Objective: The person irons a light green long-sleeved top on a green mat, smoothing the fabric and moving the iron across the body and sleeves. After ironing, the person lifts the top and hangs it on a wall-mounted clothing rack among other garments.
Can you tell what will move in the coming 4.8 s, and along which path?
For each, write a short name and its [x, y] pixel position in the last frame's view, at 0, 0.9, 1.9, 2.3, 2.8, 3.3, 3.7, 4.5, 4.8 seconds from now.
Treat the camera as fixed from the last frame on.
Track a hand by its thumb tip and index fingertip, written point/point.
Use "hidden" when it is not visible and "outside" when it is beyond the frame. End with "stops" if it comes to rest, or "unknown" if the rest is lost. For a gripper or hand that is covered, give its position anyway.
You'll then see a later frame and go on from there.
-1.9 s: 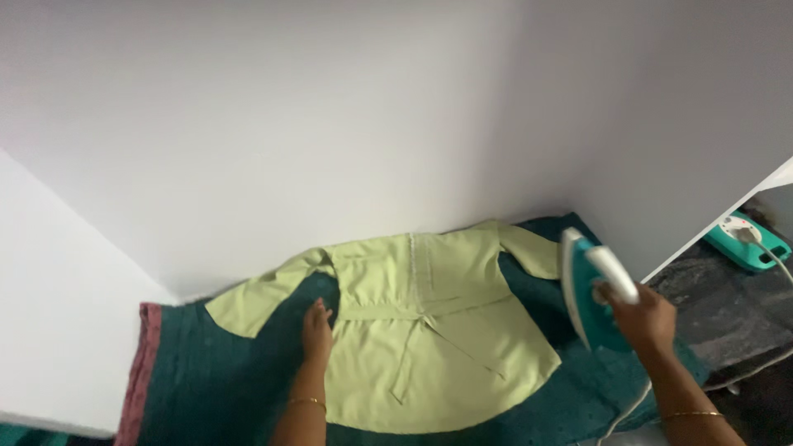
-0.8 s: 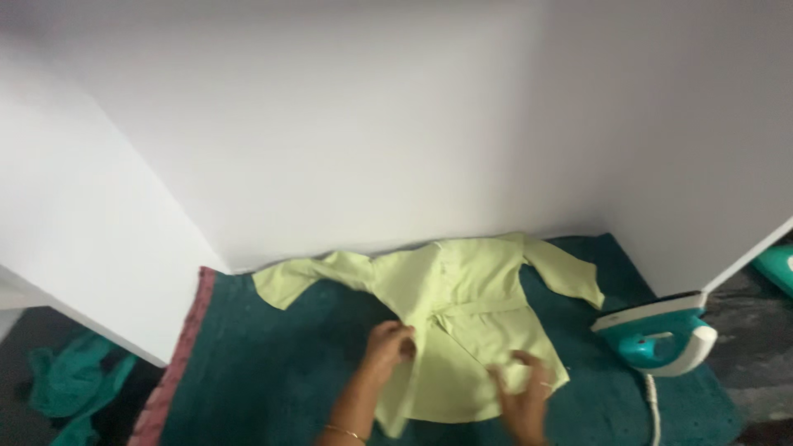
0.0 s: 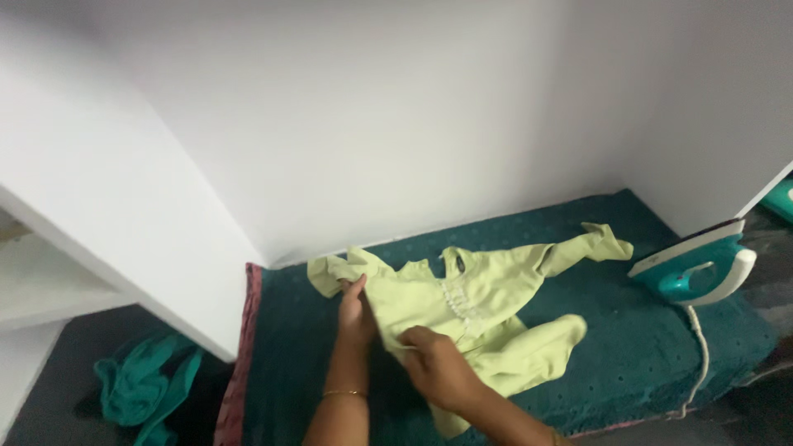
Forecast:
light green long-sleeved top: [471, 320] [428, 283] [472, 309] [484, 319] [479, 317] [481, 316] [479, 288] [480, 295] [480, 295]
left hand: [362, 280]/[364, 266] [532, 206]/[504, 178] [414, 334]/[406, 306] [414, 357]/[416, 339] [417, 395]/[404, 369] [403, 295]/[373, 288] [398, 258]/[384, 235] [498, 309]/[489, 297] [489, 297]/[485, 299]
right hand: [408, 355]/[401, 342] [537, 307]/[530, 294] [562, 342]/[561, 309] [619, 335]/[611, 329] [617, 350]/[611, 339] [545, 285]/[535, 272] [529, 238]/[534, 212] [579, 321]/[598, 303] [588, 324]/[599, 308]

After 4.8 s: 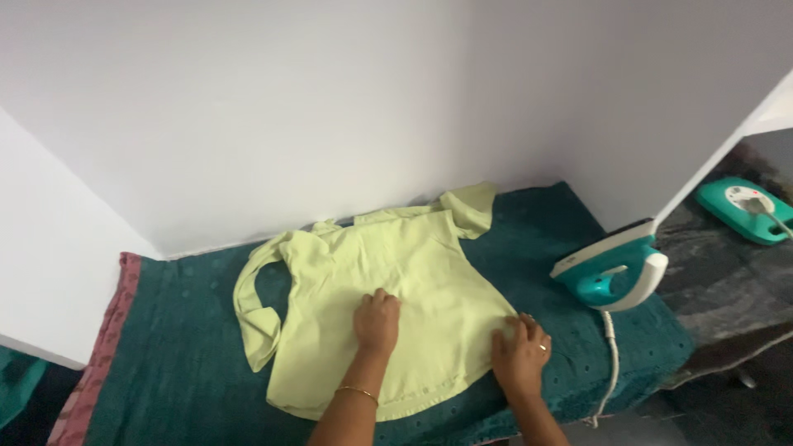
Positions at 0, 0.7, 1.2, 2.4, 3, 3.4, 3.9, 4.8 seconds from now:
teal and white clothes iron: [612, 270] [618, 271] [531, 317] [468, 283] [465, 283] [463, 326] [453, 346] [469, 369]
left hand: [397, 304]/[394, 307] [586, 390]/[584, 385] [488, 359]/[485, 341] [456, 368]/[458, 363] [481, 372]/[467, 345] [432, 390]/[389, 336] [431, 413]/[378, 352] [405, 413]/[368, 360]
right hand: [496, 336]/[509, 319] [626, 284]/[638, 273] [516, 295]/[531, 284] [449, 254]/[467, 246] [446, 256]/[465, 248] [435, 305]/[450, 291] [429, 305]/[457, 304] [443, 349]/[465, 338]

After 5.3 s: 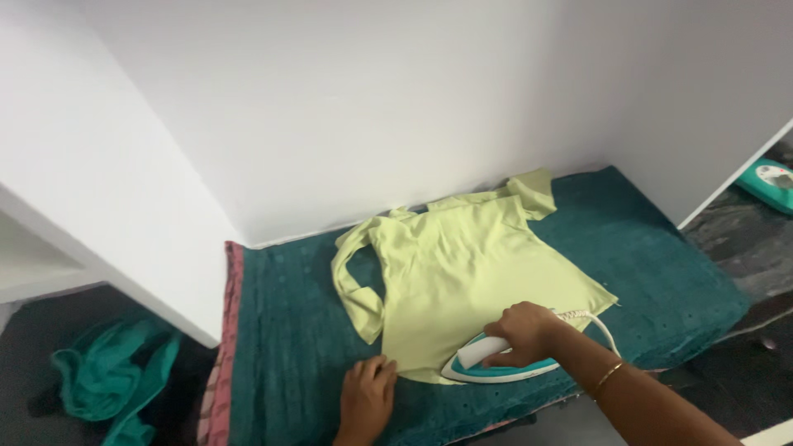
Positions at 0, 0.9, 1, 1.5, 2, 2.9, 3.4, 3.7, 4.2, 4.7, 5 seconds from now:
teal and white clothes iron: [502, 357] [439, 373] [426, 371] [419, 314] [419, 295] [492, 292] [555, 280] [621, 232] [646, 219] stops
left hand: [394, 378]/[392, 365] [383, 373]/[381, 369] [383, 374]/[380, 368] [384, 366]/[382, 366] [398, 271]/[376, 252] [438, 304]/[396, 278] [500, 300]/[470, 270] [501, 300]/[471, 271] [460, 301]/[426, 286] [410, 322]/[399, 299] [421, 376]/[424, 355]
right hand: [490, 366]/[497, 343] [411, 355]/[438, 349] [403, 344]/[430, 340] [396, 281]/[420, 283] [402, 277]/[414, 276] [463, 277]/[483, 275] [525, 258]/[540, 261] [599, 212]/[613, 220] [640, 241]/[668, 240] [568, 282]/[556, 276] [602, 321]/[585, 311]

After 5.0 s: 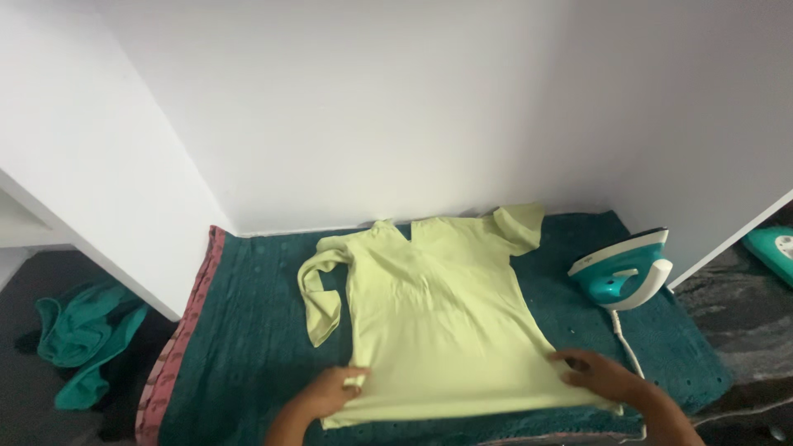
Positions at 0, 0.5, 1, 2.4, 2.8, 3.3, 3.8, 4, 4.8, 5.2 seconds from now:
light green long-sleeved top: [442, 312] [442, 325] [441, 325] [440, 330] [442, 335] [436, 337] stops
teal and white clothes iron: [623, 271] [623, 271] [623, 271] [623, 271] [623, 271] [623, 271] [623, 271] [623, 271] [561, 336] [502, 282]
left hand: [361, 391]/[372, 371] [361, 372]/[336, 346] [358, 355]/[342, 356] [371, 377]/[366, 339] [367, 384]/[352, 362] [442, 356]/[430, 322] [453, 359]/[424, 316] [439, 331]/[413, 297] [473, 300]/[472, 282] [489, 367]/[464, 317]
right hand: [563, 374]/[550, 359] [543, 351]/[553, 332] [522, 340]/[538, 344] [530, 343]/[528, 345] [526, 364]/[541, 363] [462, 326]/[473, 296] [474, 329]/[491, 300] [478, 325]/[500, 299] [566, 319]/[577, 323] [490, 253]/[506, 263]

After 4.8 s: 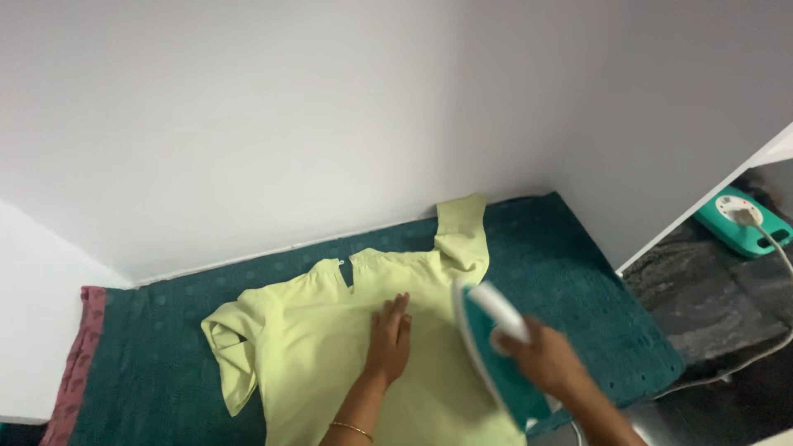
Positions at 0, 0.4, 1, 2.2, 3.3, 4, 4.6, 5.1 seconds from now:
teal and white clothes iron: [501, 354] [434, 294] [449, 345] [386, 353] [366, 399] [449, 438] outside [325, 441]
left hand: [408, 319]/[406, 296] [428, 401]/[399, 343] [412, 429]/[377, 343] [382, 417]/[384, 396] outside/[290, 414] [279, 430]/[261, 400] [277, 441]/[260, 399] outside/[251, 390]
right hand: [504, 335]/[518, 333] [421, 263]/[440, 270] [450, 312]/[466, 322] [379, 327]/[405, 312] [347, 360]/[371, 365] [448, 392]/[470, 396] [360, 405]/[389, 402] [326, 392]/[355, 390]

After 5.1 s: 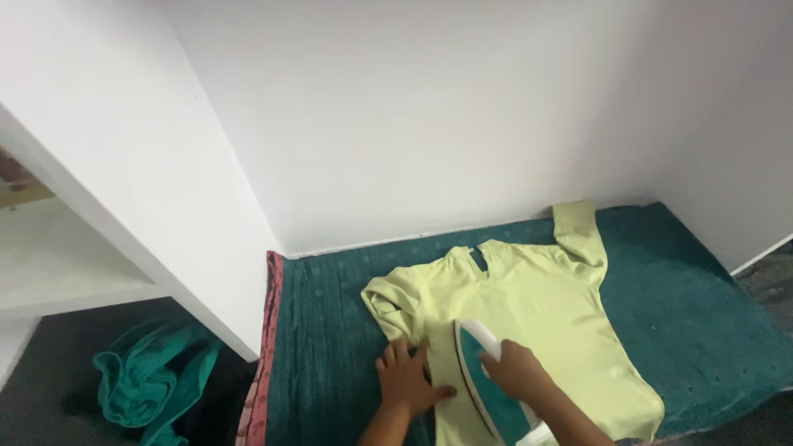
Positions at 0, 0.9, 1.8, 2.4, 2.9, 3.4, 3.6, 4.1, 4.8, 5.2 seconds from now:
light green long-sleeved top: [520, 341] [514, 335] [514, 332] [513, 333] [517, 333] [519, 330] [516, 326] [506, 320] stops
teal and white clothes iron: [498, 384] [458, 353] [504, 361] [473, 392] [456, 388] [460, 364] [448, 312] [464, 330] [492, 313] [560, 343]
left hand: [455, 390]/[422, 338] [360, 262]/[329, 236] [391, 298]/[392, 310] [411, 309]/[401, 317] [408, 307]/[403, 307] [405, 311]/[393, 304] [404, 311]/[389, 300] [426, 296]/[422, 279] [444, 288]/[415, 271] [500, 297]/[484, 278]
right hand: [482, 350]/[502, 353] [447, 322]/[467, 331] [491, 330]/[512, 339] [457, 376]/[471, 368] [440, 368]/[457, 363] [450, 332]/[470, 340] [435, 285]/[455, 288] [451, 305]/[467, 306] [478, 292]/[492, 294] [552, 322]/[567, 330]

